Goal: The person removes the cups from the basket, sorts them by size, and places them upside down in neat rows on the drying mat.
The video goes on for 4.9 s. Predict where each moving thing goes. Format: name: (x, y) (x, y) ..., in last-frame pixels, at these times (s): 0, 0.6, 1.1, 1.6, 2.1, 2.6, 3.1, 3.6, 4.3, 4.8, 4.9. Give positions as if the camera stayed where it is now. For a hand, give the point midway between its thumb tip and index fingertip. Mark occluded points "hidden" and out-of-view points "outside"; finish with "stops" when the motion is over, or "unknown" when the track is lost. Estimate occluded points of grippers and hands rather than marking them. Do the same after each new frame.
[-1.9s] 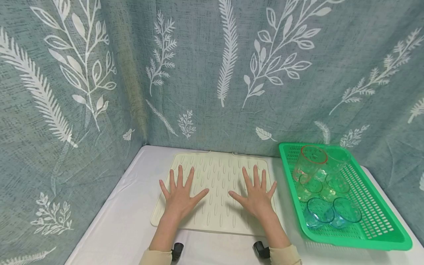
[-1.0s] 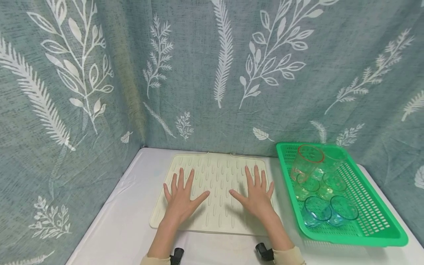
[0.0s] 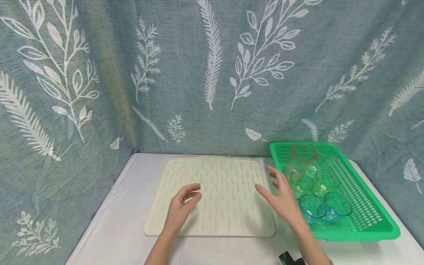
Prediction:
blue drinking glass: (335, 208) (335, 208) (335, 208) (335, 208) (335, 208) (334, 207) (333, 205) (336, 199) (337, 182) (291, 176) (281, 177)
left hand: (193, 186) (198, 192) (195, 192) (195, 194) (194, 194) stops
right hand: (251, 174) (302, 176) (325, 185) (323, 194) (325, 202) (323, 206) (321, 203) (326, 199) (325, 182) (280, 175) (271, 176)

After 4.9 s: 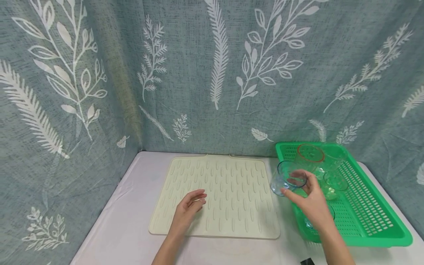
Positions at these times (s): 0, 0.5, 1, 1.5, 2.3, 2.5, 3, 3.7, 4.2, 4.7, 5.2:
blue drinking glass: (288, 179) (253, 189) (236, 201) (231, 207) (229, 206) (227, 203) (222, 198) (215, 194) (210, 186) (206, 184) (201, 179)
left hand: (196, 193) (200, 193) (207, 197) (213, 200) (212, 197) (208, 195) (200, 191) (191, 190) (159, 186) (162, 191) (167, 199)
right hand: (277, 178) (244, 188) (228, 199) (221, 206) (218, 202) (221, 195) (221, 194) (214, 190) (208, 181) (204, 178) (197, 173)

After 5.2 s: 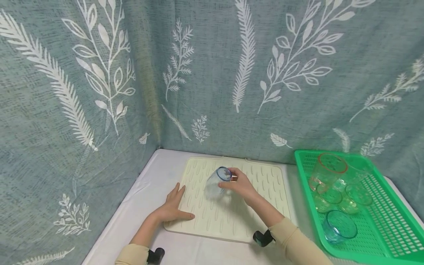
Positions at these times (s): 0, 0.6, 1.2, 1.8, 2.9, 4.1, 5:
blue drinking glass: (219, 180) (209, 168) stops
right hand: (214, 175) (204, 162) (200, 161) (204, 162) (254, 178) (331, 205) (328, 220)

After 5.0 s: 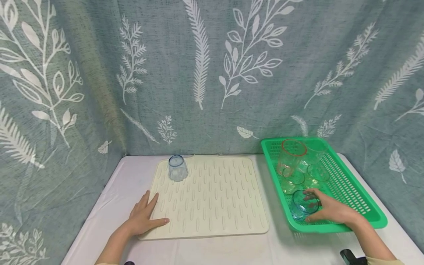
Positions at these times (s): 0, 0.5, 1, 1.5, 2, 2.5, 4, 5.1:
blue drinking glass: (305, 205) (305, 203) (306, 193) (291, 180) (253, 189) (235, 199) (221, 206) (215, 195)
right hand: (293, 202) (292, 201) (294, 189) (281, 178) (243, 187) (226, 197) (212, 199) (210, 191)

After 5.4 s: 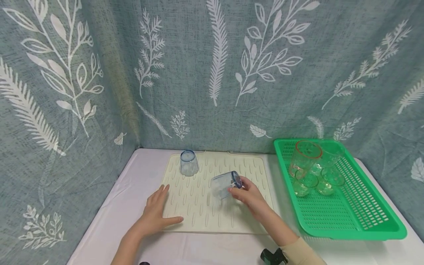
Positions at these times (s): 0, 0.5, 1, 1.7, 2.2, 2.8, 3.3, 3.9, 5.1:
blue drinking glass: (226, 184) (223, 172) (218, 165) (210, 163) stops
left hand: (170, 199) (161, 206) (161, 207) unknown
right hand: (221, 181) (219, 167) (213, 159) (204, 159) (203, 159) (210, 161) (221, 165) (248, 169) (316, 172)

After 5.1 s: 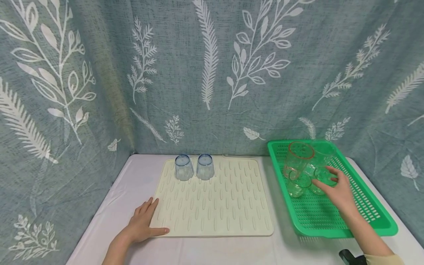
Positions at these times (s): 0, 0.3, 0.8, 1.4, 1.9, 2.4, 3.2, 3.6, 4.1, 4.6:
yellow-green drinking glass: (323, 181) (323, 181) (323, 181) (324, 180) (326, 176) (331, 172) (298, 170) (275, 175) (252, 187) (243, 193)
right hand: (309, 171) (316, 176) (317, 180) (313, 180) (314, 177) (319, 172) (287, 167) (263, 173) (241, 185) (233, 192)

